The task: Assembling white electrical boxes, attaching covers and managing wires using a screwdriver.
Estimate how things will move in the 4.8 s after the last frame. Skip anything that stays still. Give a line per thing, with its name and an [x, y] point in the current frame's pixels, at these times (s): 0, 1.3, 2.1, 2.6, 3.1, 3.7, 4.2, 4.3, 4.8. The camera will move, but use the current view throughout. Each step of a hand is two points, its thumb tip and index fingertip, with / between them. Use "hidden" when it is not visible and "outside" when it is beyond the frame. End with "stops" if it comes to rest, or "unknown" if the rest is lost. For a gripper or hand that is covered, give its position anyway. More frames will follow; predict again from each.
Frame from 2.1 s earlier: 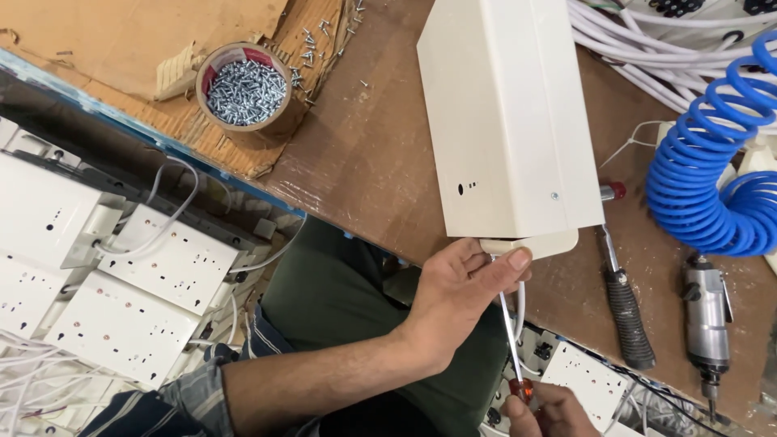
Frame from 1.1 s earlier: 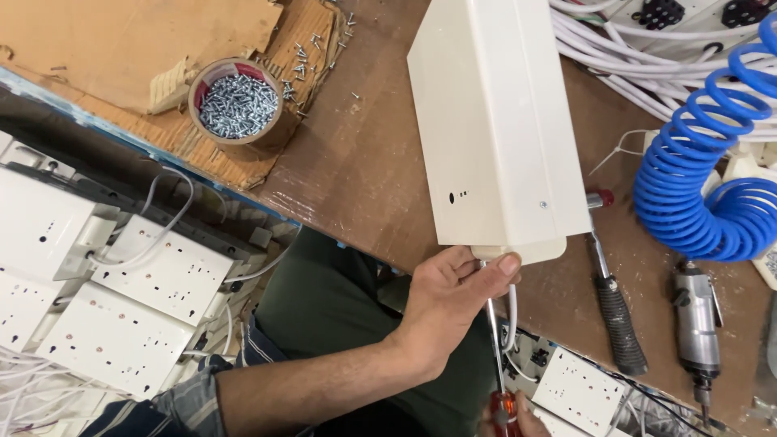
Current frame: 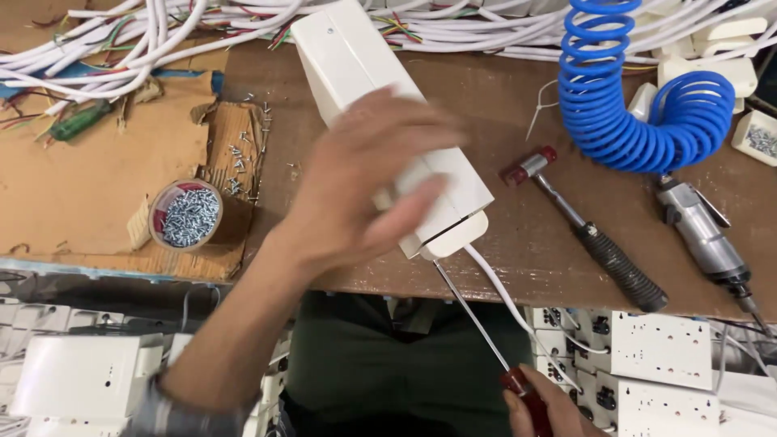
white electrical box with cord: [386, 125] [367, 113] [367, 105] [370, 99] [365, 116] [365, 117] [366, 116] [365, 119] [365, 123]
red-handled screwdriver: [500, 359] [513, 341] [510, 321] [505, 319] [506, 338] [509, 328] stops
left hand: [442, 166]/[446, 143] [461, 171]/[460, 156] [458, 169]/[457, 152] [455, 168]/[461, 153] [456, 174]/[461, 155] [458, 174]/[462, 154] [457, 175]/[463, 153] [455, 175]/[462, 153] [465, 221]/[460, 160]
right hand: [515, 392]/[534, 367] [541, 355]/[532, 359] [535, 350]/[530, 342] [528, 351]/[529, 342] [532, 342]/[510, 364] [539, 345]/[538, 354] [535, 352]/[517, 357] [529, 359]/[528, 351] [534, 348]/[528, 348]

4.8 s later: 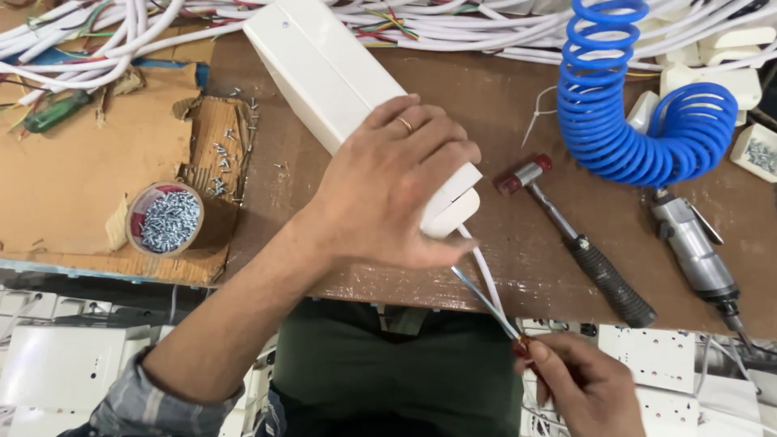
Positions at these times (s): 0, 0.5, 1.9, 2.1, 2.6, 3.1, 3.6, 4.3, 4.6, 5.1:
red-handled screwdriver: [507, 330] [505, 329] [561, 303] [557, 298] [557, 307] [569, 310] [557, 315] [559, 306] [553, 302] [555, 292]
left hand: [466, 221]/[461, 155] [456, 223]/[467, 156] [454, 220]/[465, 157] [451, 220]/[460, 159] [445, 218]/[456, 162] [449, 217]/[457, 163] [449, 221]/[458, 166] [451, 211]/[457, 162] [451, 220]/[457, 170] [450, 212]/[455, 161]
right hand: [535, 347]/[529, 347] [525, 364]/[531, 344] [590, 341]/[590, 320] [580, 341]/[602, 311] [578, 343]/[587, 336] [599, 324]/[587, 334] [579, 342]/[583, 330] [588, 322]/[571, 324] [571, 334]/[586, 305] [572, 327]/[593, 302]

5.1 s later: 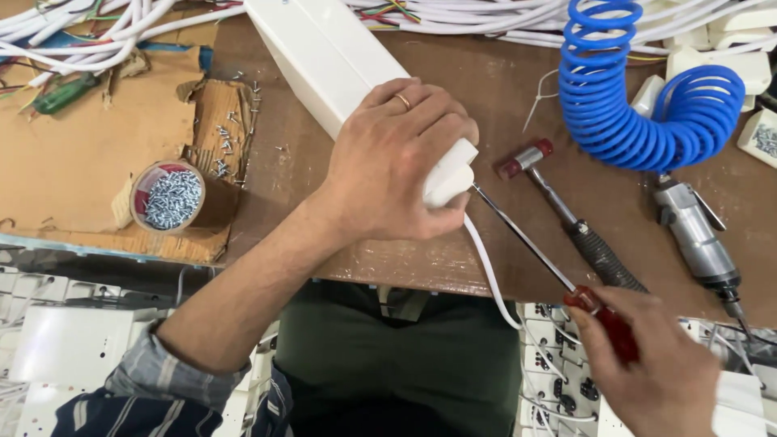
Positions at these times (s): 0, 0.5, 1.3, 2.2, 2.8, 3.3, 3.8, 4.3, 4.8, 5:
right hand: [578, 314]/[601, 290] [586, 320]/[597, 295] [597, 315]/[583, 321] [577, 319]/[593, 288] [579, 321]/[602, 298] [587, 319]/[603, 302] [572, 324]/[583, 300] [576, 323]/[592, 290] [578, 324]/[576, 300] [571, 321]/[584, 294]

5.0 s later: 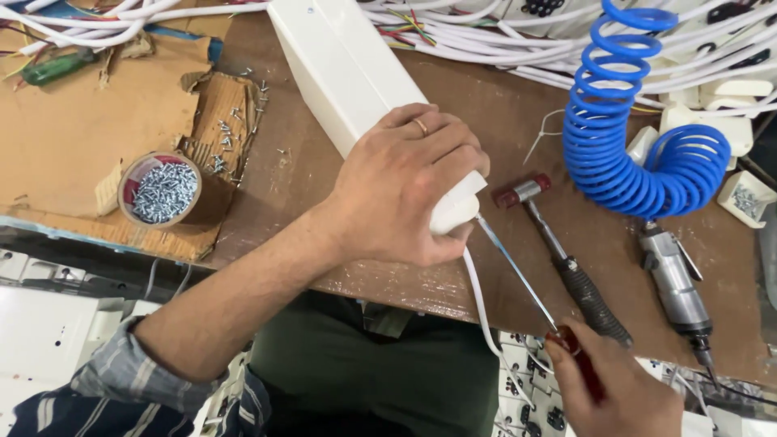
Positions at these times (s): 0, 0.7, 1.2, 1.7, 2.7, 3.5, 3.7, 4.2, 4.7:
red-handled screwdriver: [548, 316] [559, 314] [554, 312] [547, 309] [490, 326] [489, 330] [492, 327] [494, 326] [500, 332]
left hand: [458, 219]/[472, 167] [462, 221]/[477, 168] [461, 220]/[474, 167] [458, 212]/[473, 168] [459, 195]/[471, 164] stops
right hand: [559, 347]/[573, 321] [584, 344]/[580, 338] [559, 345]/[580, 315] [563, 369]/[572, 323] [499, 367]/[515, 335] [498, 363]/[515, 333] [510, 359]/[509, 340] [504, 358]/[516, 332] [524, 343]/[506, 340]

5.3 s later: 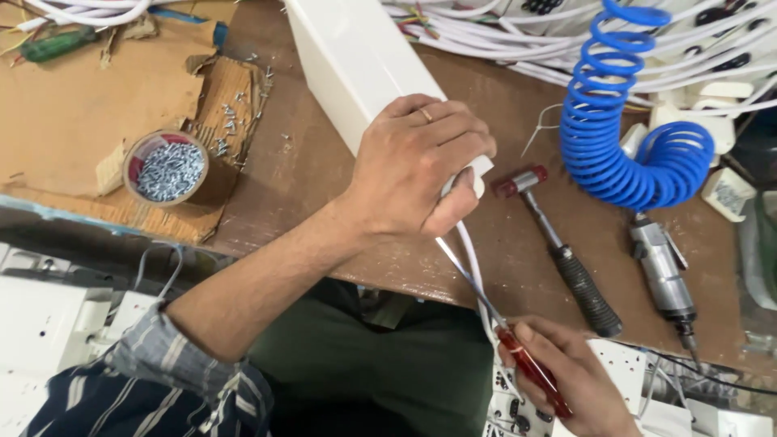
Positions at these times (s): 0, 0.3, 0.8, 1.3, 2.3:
red-handled screwdriver: [499, 320] [496, 318] [482, 324] [482, 328] [479, 321]
left hand: [469, 180]/[482, 151] [460, 184]/[478, 150] [465, 183]/[480, 157] [466, 185]/[480, 154] [439, 246]/[451, 258]
right hand: [522, 336]/[502, 338] [513, 352]/[512, 337] [489, 350]/[505, 332] [503, 350]/[483, 352] [473, 357]/[495, 331]

